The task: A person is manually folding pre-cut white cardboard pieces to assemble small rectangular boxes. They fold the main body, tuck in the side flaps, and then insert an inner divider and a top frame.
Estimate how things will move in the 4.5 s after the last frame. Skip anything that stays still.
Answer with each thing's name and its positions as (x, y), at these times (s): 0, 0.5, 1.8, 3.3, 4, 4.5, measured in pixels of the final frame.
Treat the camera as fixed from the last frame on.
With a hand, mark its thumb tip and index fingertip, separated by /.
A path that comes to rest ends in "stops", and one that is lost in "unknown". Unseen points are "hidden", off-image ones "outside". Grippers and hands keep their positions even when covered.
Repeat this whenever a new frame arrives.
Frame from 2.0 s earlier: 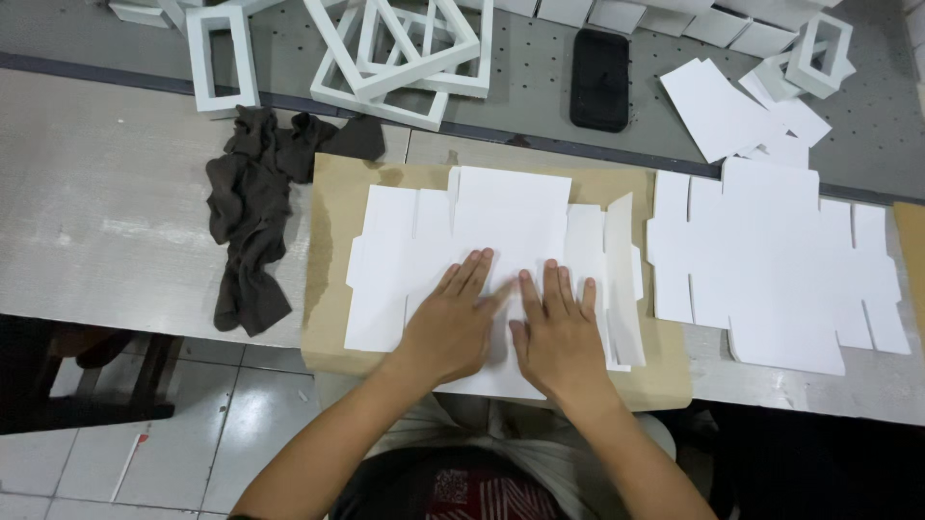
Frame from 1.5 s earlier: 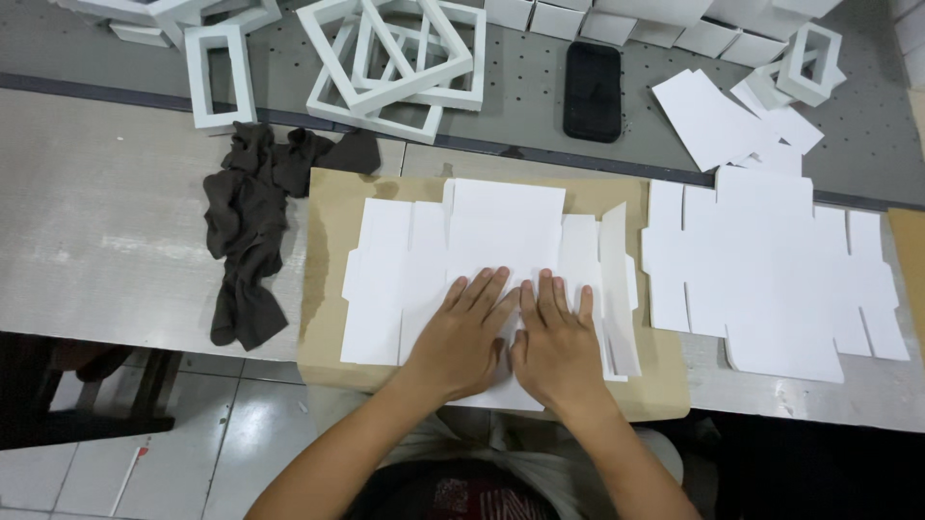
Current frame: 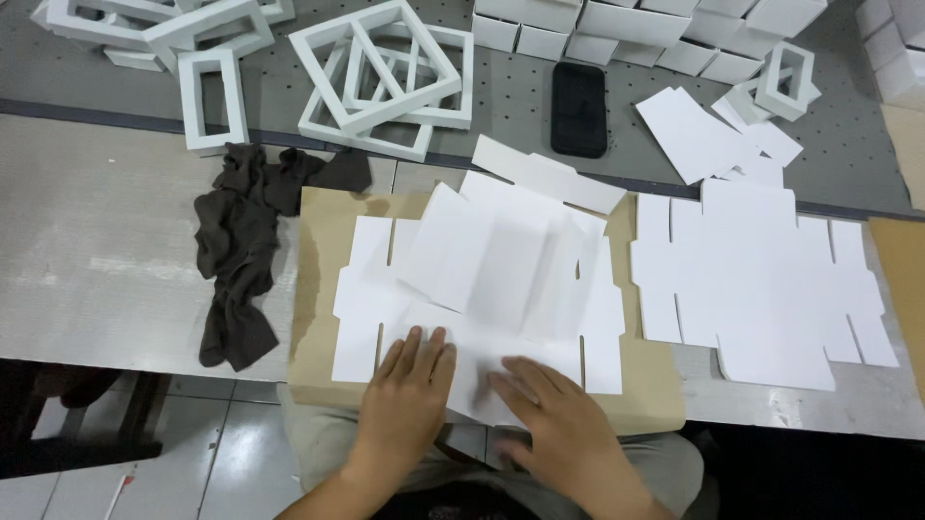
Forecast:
white creased cardboard box blank: (506, 274) (496, 267) (486, 260) (498, 256) (491, 260) (498, 258)
left hand: (433, 367)/(449, 348) (466, 393)/(484, 385) (489, 344)/(507, 315) (486, 343)/(487, 334) (503, 298)/(511, 271) (506, 303)/(520, 281)
right hand: (499, 444)/(493, 379) (534, 394)/(509, 364) (547, 373)/(541, 348) (516, 355)/(520, 330) (516, 292)/(521, 253) (515, 293)/(524, 251)

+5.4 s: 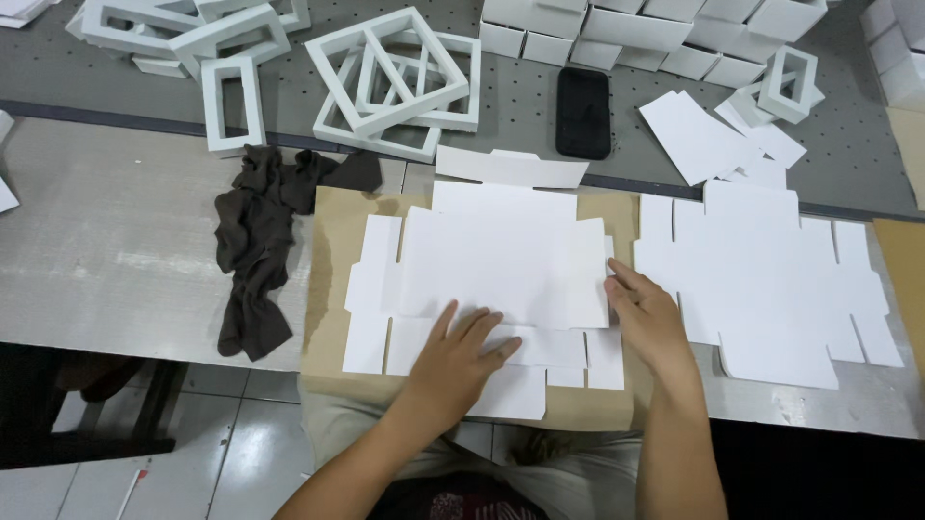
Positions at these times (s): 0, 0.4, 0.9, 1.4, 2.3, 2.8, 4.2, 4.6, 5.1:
white creased cardboard box blank: (503, 266) (504, 276) (504, 274) (504, 275) (495, 272) (491, 269) (478, 259) stops
left hand: (472, 358)/(513, 343) (436, 318)/(407, 260) (418, 308)/(387, 263) (439, 316)/(426, 282) (501, 341)/(518, 335) (500, 324)/(513, 317) (511, 342)/(514, 323) (488, 367)/(507, 314) (508, 351)/(507, 340)
right hand: (610, 281)/(610, 262) (615, 287)/(620, 259) (611, 290)/(632, 265) (604, 350)/(628, 301) (578, 334)/(594, 323) (552, 313)/(552, 315) (540, 337)/(547, 323) (526, 343)/(524, 332) (540, 357)/(517, 332)

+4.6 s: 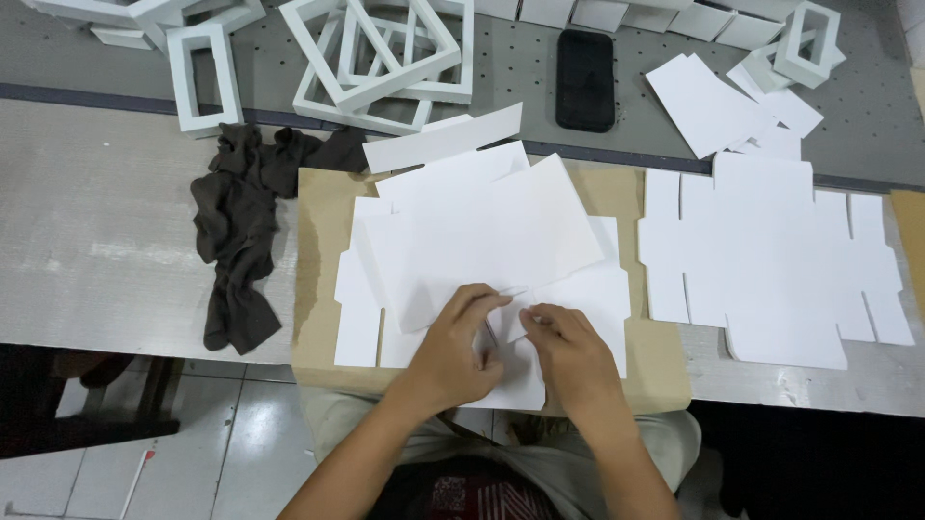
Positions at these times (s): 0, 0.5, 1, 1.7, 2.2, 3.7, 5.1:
white creased cardboard box blank: (477, 241) (475, 243) (477, 242) (476, 243) (476, 241) (491, 234) (487, 285)
flat white cardboard box blank: (481, 292) (481, 292) (481, 292) (481, 292) (481, 292) (505, 345) (500, 290)
left hand: (489, 355)/(508, 300) (509, 337)/(508, 325) (504, 345)/(506, 322) (470, 376)/(495, 331) (473, 359)/(503, 328) (525, 437)/(538, 424) (544, 387)/(538, 309)
right hand: (528, 328)/(525, 316) (542, 340)/(518, 316) (536, 340)/(520, 321) (538, 336)/(520, 316) (522, 340)/(528, 294) (606, 251)/(616, 258) (586, 325)/(562, 320)

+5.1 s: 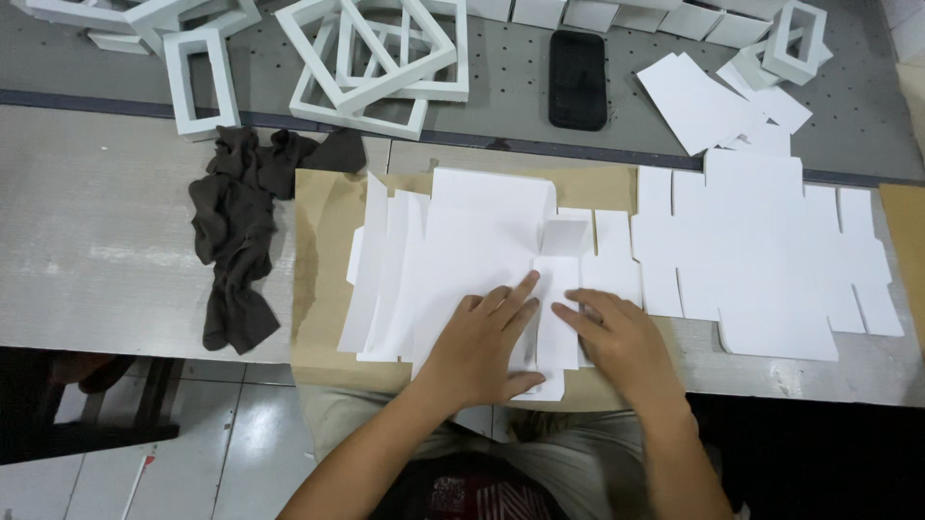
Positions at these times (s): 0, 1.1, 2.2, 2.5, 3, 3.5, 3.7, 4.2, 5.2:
left hand: (541, 381)/(535, 304) (541, 377)/(544, 299) (358, 342)/(404, 285) (386, 368)/(406, 285) (399, 375)/(426, 301) (399, 329)/(421, 309) (397, 324)/(411, 318) (381, 312)/(407, 306) (394, 296)/(381, 255)
right hand: (583, 320)/(558, 315) (565, 294)/(564, 286) (562, 301)/(561, 298) (563, 303)/(588, 264) (597, 301)/(617, 297) (606, 302)/(628, 296) (592, 302)/(616, 297) (578, 303)/(598, 299) (521, 370)/(548, 311)

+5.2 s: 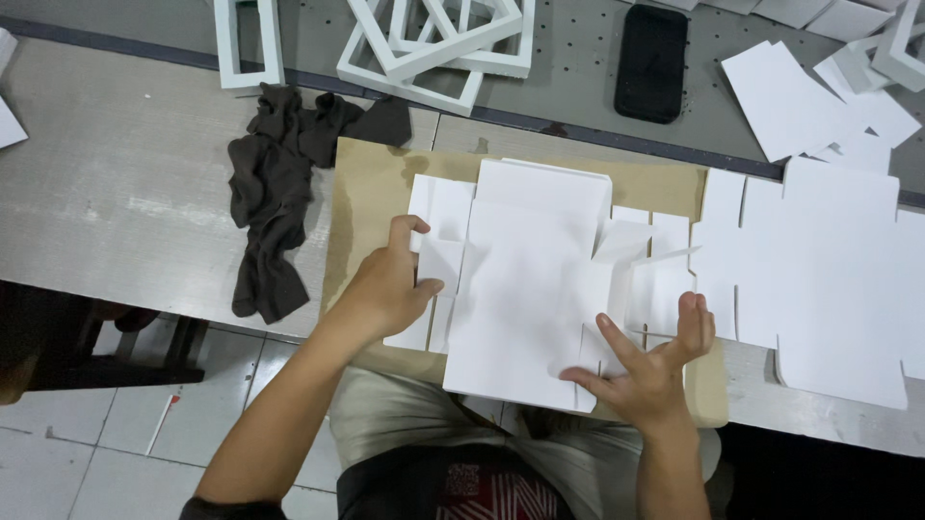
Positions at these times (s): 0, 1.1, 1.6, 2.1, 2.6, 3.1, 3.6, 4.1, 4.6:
white creased cardboard box blank: (526, 283) (529, 287) (613, 314) (576, 257) (514, 235) (525, 251) (519, 264) stops
left hand: (434, 283)/(424, 238) (450, 282)/(453, 260) (444, 301)/(378, 152) (472, 290)/(481, 294) (535, 336)/(526, 309) (498, 336)/(522, 399) (544, 351)/(596, 316) (559, 359)/(577, 307) (557, 357)/(582, 305)
right hand: (557, 375)/(595, 318) (630, 326)/(596, 337) (754, 393)/(732, 394) outside (573, 341)/(584, 331) (597, 347)/(574, 334) (629, 368)/(595, 332) (609, 324)/(601, 325) (605, 309)/(614, 292)

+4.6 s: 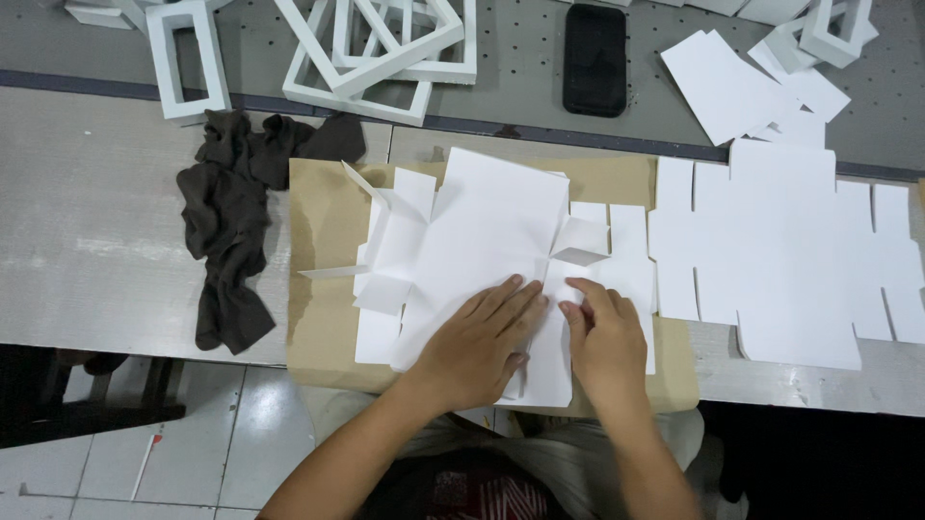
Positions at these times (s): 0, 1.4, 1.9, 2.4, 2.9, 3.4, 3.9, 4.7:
white creased cardboard box blank: (481, 267) (417, 280) (441, 309) (487, 308) (494, 315) (492, 329) stops
left hand: (522, 356)/(543, 302) (261, 229)/(277, 218) (361, 264)/(348, 254) (411, 275)/(409, 243) (447, 252)/(447, 257) (459, 271)/(459, 264) (445, 274)/(446, 267) (456, 286)/(458, 281)
right hand: (566, 303)/(574, 285) (623, 290)/(603, 298) (621, 279)/(562, 292) (597, 297)/(593, 254) (554, 269)/(555, 261) (540, 297)/(540, 289) (546, 284)/(546, 276) (538, 303)/(538, 292)

